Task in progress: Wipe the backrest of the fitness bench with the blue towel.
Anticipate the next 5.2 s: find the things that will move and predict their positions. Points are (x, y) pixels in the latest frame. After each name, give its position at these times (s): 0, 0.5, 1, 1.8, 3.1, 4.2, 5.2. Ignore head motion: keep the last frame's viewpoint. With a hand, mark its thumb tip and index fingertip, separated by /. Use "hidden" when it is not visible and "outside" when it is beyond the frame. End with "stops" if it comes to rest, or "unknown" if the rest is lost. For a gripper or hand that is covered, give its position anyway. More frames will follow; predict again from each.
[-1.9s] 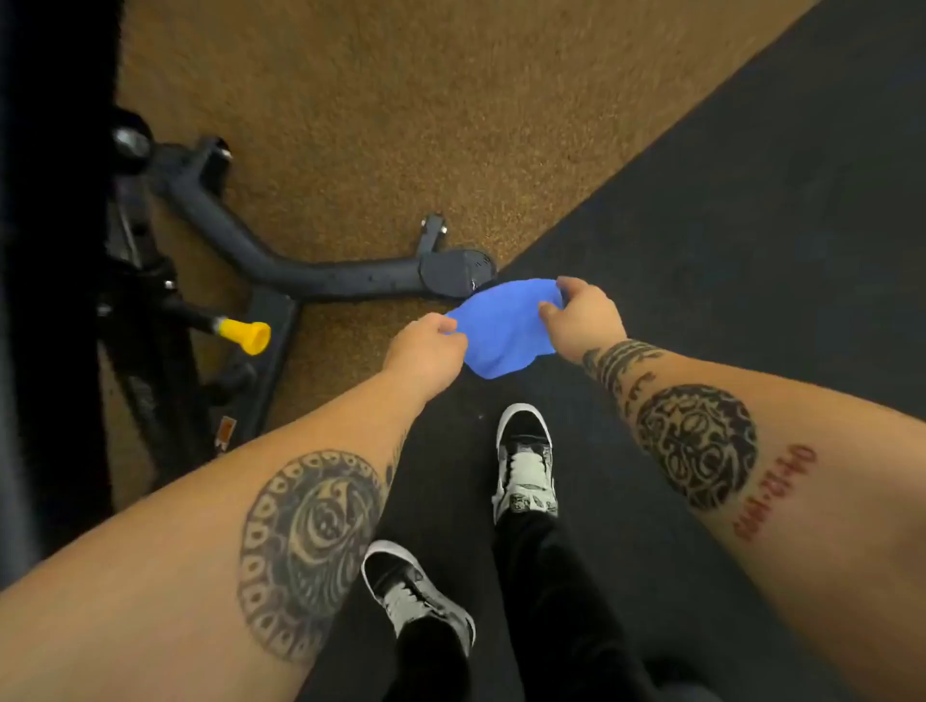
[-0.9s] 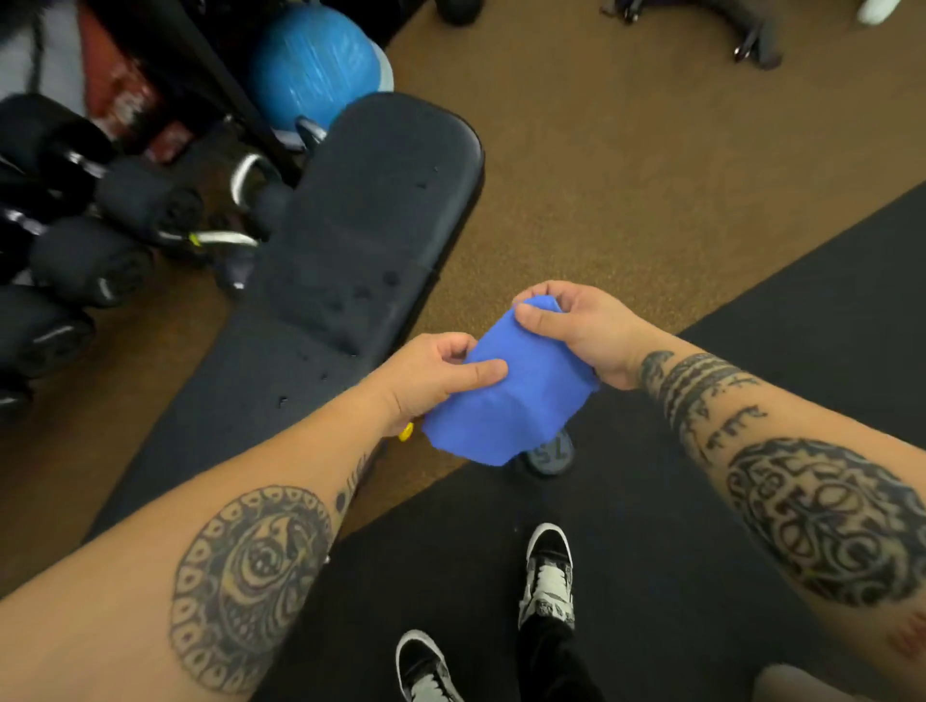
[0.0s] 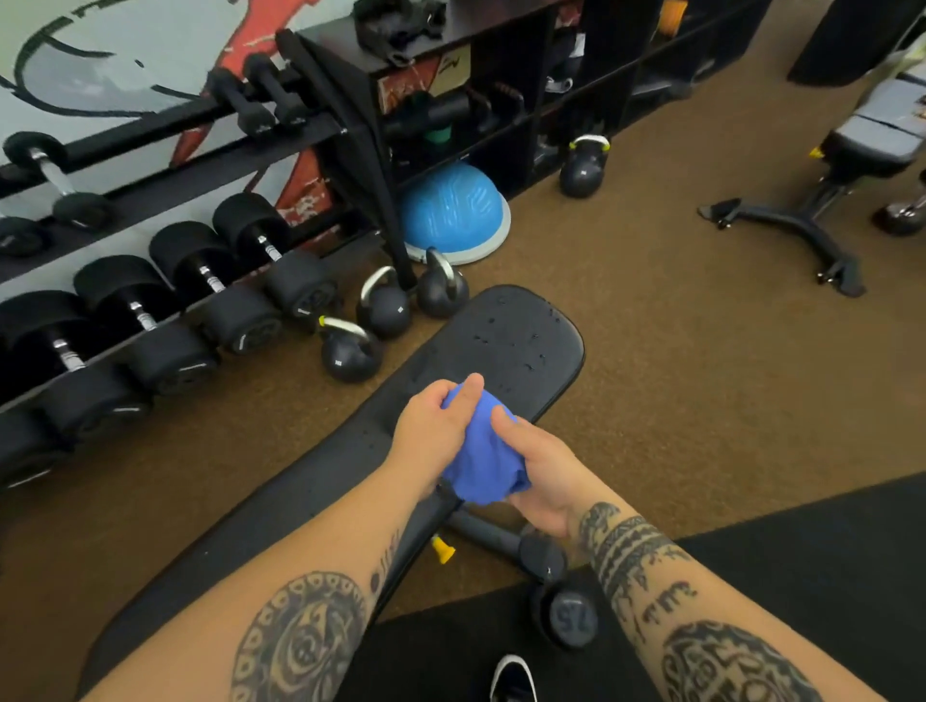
blue towel: (483, 453) (540, 350) (511, 289) (578, 329) (551, 329) (528, 408) (420, 320)
left hand: (477, 375)/(469, 412) (424, 354)/(409, 342) (433, 364)/(416, 347) (435, 363)/(416, 346) (461, 345)/(438, 324) (462, 347)/(438, 326) (424, 308)/(411, 308)
right hand: (492, 413)/(467, 419) (511, 367)/(533, 350) (494, 286)/(507, 281) (580, 327)/(591, 328) (542, 333)/(564, 314) (522, 404)/(557, 408) (557, 312)/(568, 300)

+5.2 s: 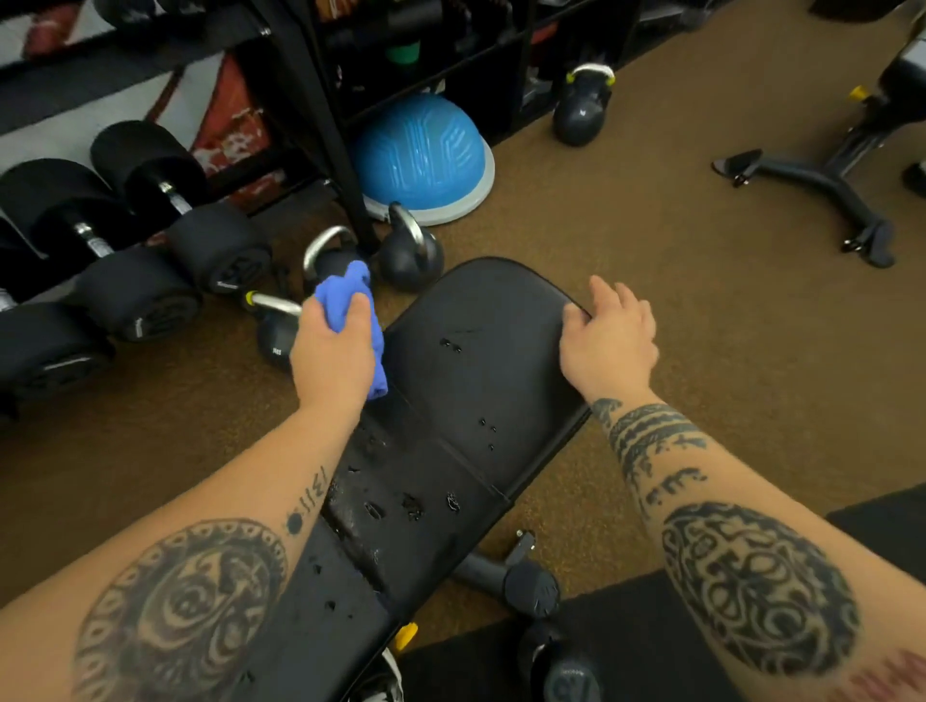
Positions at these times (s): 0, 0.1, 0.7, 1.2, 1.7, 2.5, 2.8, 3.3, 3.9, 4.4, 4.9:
blue towel: (352, 316) (418, 312) (425, 282) (447, 287) (492, 360) (555, 364) (470, 426) (444, 540) (442, 553) (429, 586) (379, 515)
left hand: (356, 297)/(339, 295) (425, 310)/(406, 299) (420, 266)/(418, 290) (474, 291)/(455, 261) (535, 378)/(511, 337) (343, 474)/(298, 427) (347, 479)/(299, 427) (365, 506)/(297, 430) (365, 505)/(300, 429) (364, 507)/(297, 430) (327, 477)/(296, 427)
right hand: (572, 304)/(587, 284) (563, 314)/(583, 295) (573, 312)/(589, 292) (574, 314)/(588, 295) (591, 310)/(586, 295) (522, 406)/(526, 363) (473, 462)/(449, 427) (409, 595)/(404, 549) (394, 593)/(412, 543) (430, 576)/(472, 557) (358, 587)/(345, 550)

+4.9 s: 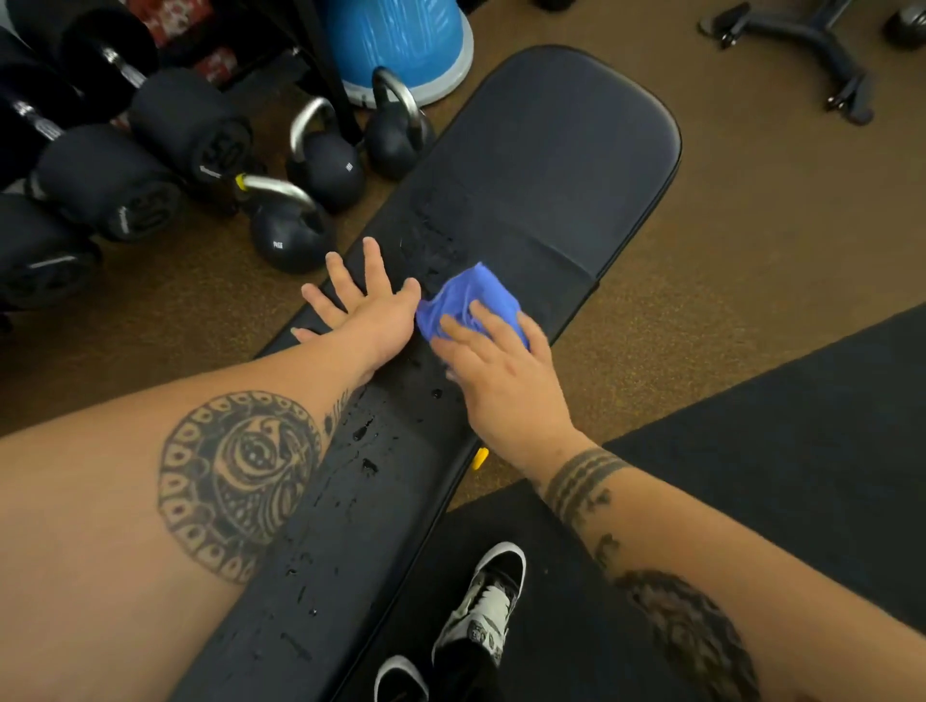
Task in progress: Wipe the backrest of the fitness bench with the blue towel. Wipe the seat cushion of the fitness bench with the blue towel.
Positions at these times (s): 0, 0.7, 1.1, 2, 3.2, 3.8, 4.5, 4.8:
blue towel: (472, 307) (520, 283) (485, 297) (448, 272) (359, 231) (336, 288) (376, 217) (377, 307)
left hand: (411, 279)/(366, 239) (420, 275)/(369, 240) (419, 293)/(365, 243) (442, 237)/(420, 196) (322, 216)/(321, 238) (328, 239)/(328, 259) (397, 237)/(392, 217) (414, 331)/(408, 317)
right hand: (461, 374)/(441, 345) (557, 317)/(523, 294) (460, 346)/(431, 325) (531, 119)/(528, 86) (523, 145)/(532, 97) stops

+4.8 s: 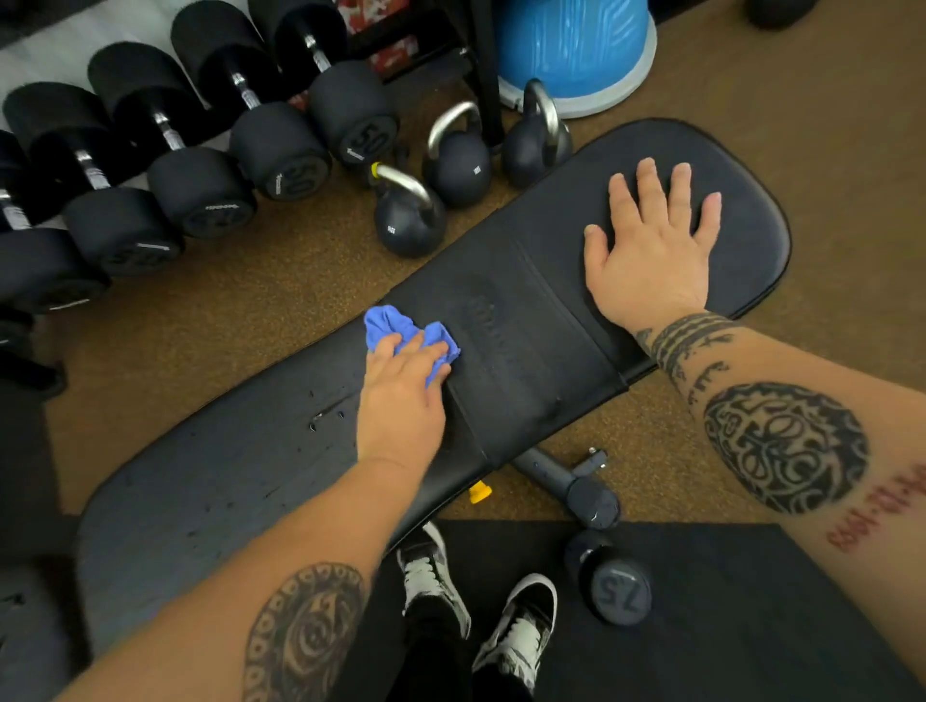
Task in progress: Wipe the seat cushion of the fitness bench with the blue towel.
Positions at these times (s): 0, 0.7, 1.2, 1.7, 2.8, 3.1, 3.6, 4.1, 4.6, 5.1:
blue towel: (409, 339) (487, 281) (504, 381) (451, 494) (457, 499) (441, 518) (418, 463) (388, 468) (343, 410) (325, 377)
left hand: (434, 371)/(436, 354) (367, 292)/(351, 264) (383, 436)/(370, 360) (384, 433)/(369, 359) (388, 429)/(372, 356) (359, 414)/(345, 352) (263, 452)/(249, 400) (265, 455)/(253, 401) stops
right hand: (596, 227)/(624, 178) (487, 275)/(493, 255) (525, 421)/(524, 360) (471, 515)/(465, 458) (423, 498)/(438, 500) (437, 520)/(454, 510) (409, 506)/(407, 450) (373, 500)/(371, 444) (321, 446)/(311, 397) (303, 407)/(290, 360)

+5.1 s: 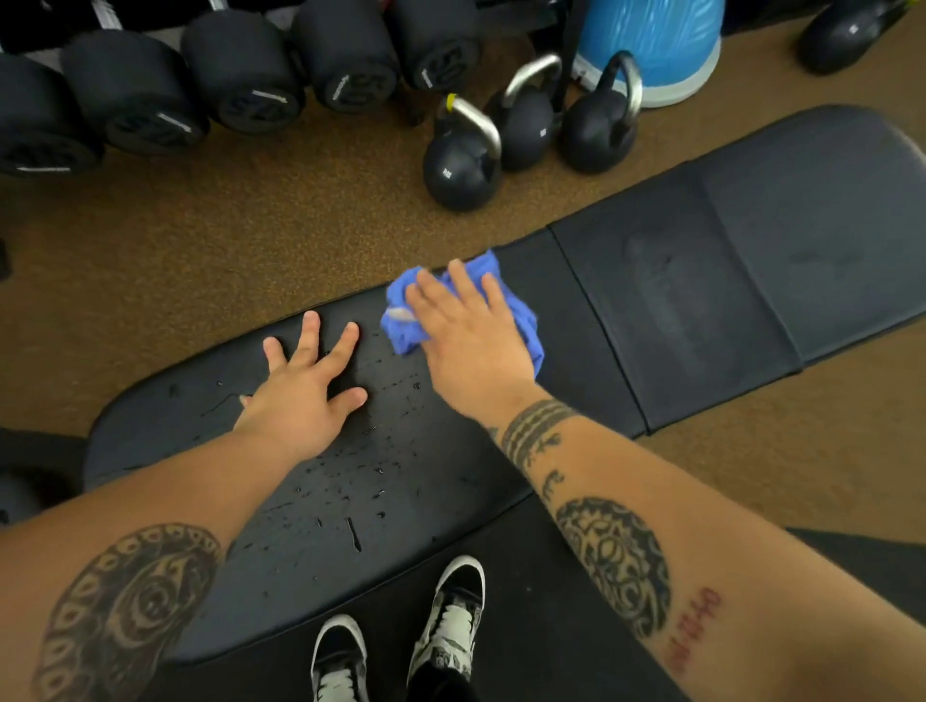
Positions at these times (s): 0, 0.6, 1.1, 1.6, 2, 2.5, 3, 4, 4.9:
blue towel: (460, 308) (474, 304) (422, 222) (490, 241) (399, 266) (326, 290) (294, 283) (445, 484) (537, 501)
left hand: (362, 391)/(354, 323) (344, 338)/(343, 294) (415, 176)/(422, 189) (490, 242)/(479, 262) (400, 260)/(398, 276) (322, 297)/(325, 303) (286, 294)/(279, 299) (331, 483)/(328, 396) (330, 475)/(331, 395)
right hand: (430, 337)/(420, 282) (451, 327)/(449, 279) (553, 196)/(548, 210) (577, 265)/(598, 223) (576, 263)/(597, 221) (575, 264)/(598, 220) (465, 366)/(473, 324) (433, 515)/(420, 463) (558, 497)/(573, 486)

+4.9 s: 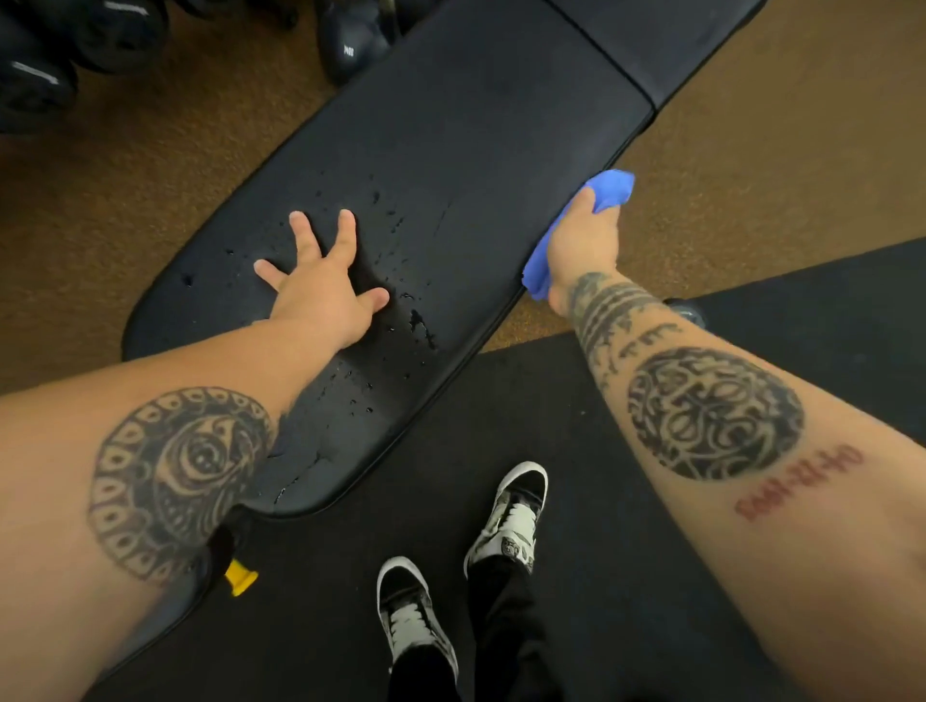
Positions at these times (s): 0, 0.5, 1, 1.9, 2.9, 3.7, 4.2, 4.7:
blue towel: (577, 229) (422, 418) (431, 412) (297, 406) (532, 273) (502, 256) (511, 118) (452, 164)
left hand: (378, 293)/(345, 211) (381, 291)/(345, 210) (305, 437)/(280, 361) (226, 312)/(321, 325) (462, 124)/(445, 196) (485, 243)/(484, 252) (299, 210)/(297, 199) (296, 310)/(206, 272)
right hand: (597, 200)/(603, 204) (412, 405)/(426, 420) (412, 405)/(429, 410) (294, 338)/(281, 351) (593, 106)/(499, 198) (539, 104)/(503, 191) (523, 61)/(537, 80) (393, 166)/(456, 105)

